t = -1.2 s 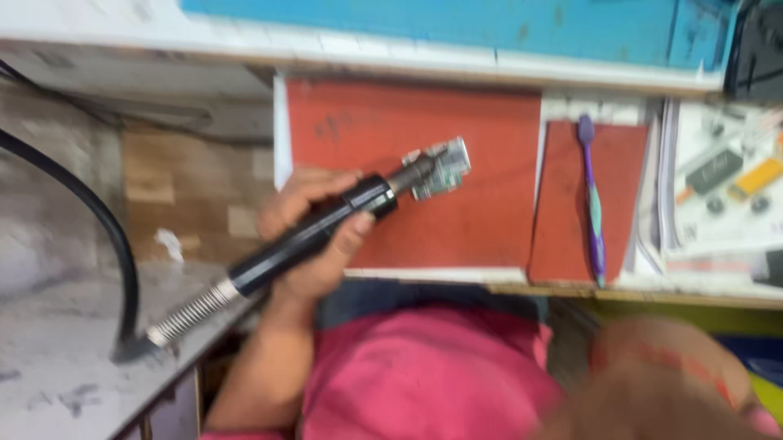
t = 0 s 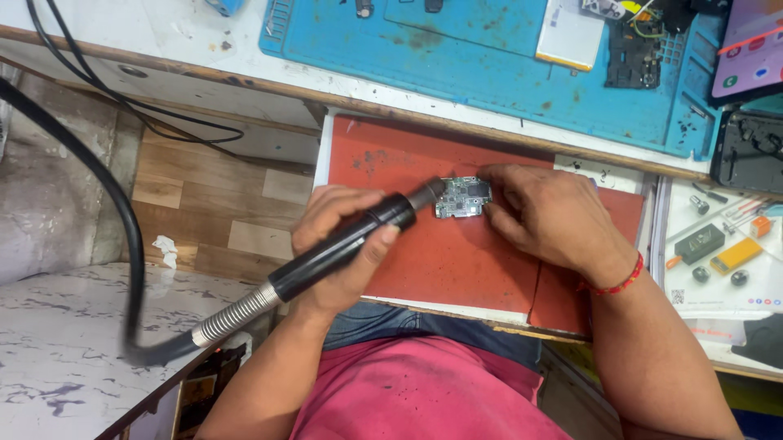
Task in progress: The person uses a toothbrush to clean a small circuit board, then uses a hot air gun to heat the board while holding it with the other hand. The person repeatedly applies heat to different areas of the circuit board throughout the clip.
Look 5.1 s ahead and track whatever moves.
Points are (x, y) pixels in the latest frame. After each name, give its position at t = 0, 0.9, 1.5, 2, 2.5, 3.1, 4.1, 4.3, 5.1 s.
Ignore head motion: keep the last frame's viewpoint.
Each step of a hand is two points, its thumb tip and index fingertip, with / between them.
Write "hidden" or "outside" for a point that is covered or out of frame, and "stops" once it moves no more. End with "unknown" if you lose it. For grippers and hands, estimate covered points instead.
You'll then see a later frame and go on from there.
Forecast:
black hot air gun: (328, 257) (345, 275) (327, 259) (328, 258) (328, 270) (333, 269) (332, 261) (341, 276) (316, 261)
left hand: (404, 241)/(388, 208) (417, 256)/(401, 215) (409, 243)/(390, 206) (406, 240)/(388, 204) (400, 246)/(384, 216) (401, 249)/(391, 224) (409, 241)/(393, 209) (410, 248)/(397, 215) (395, 230)/(378, 203)

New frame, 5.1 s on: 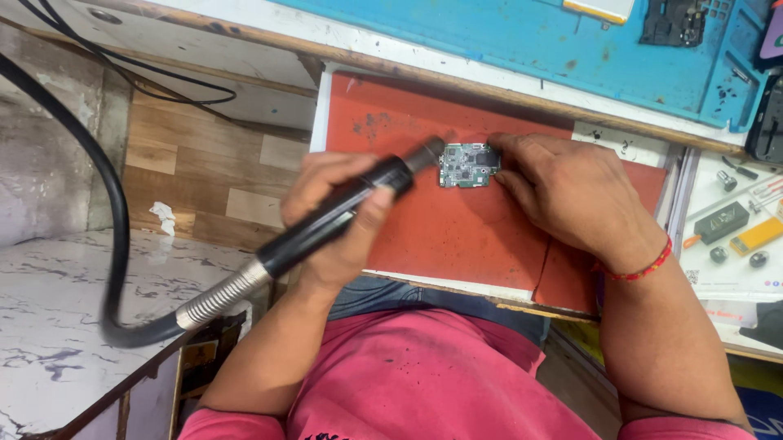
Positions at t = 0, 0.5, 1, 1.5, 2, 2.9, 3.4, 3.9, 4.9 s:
black hot air gun: (313, 232) (325, 225) (352, 226) (350, 237) (311, 249) (342, 251) (330, 241) (342, 246) (336, 249)
left hand: (398, 202)/(380, 172) (410, 204)/(392, 173) (430, 206)/(409, 165) (428, 217)/(408, 180) (394, 228)/(377, 189) (420, 237)/(402, 194) stops

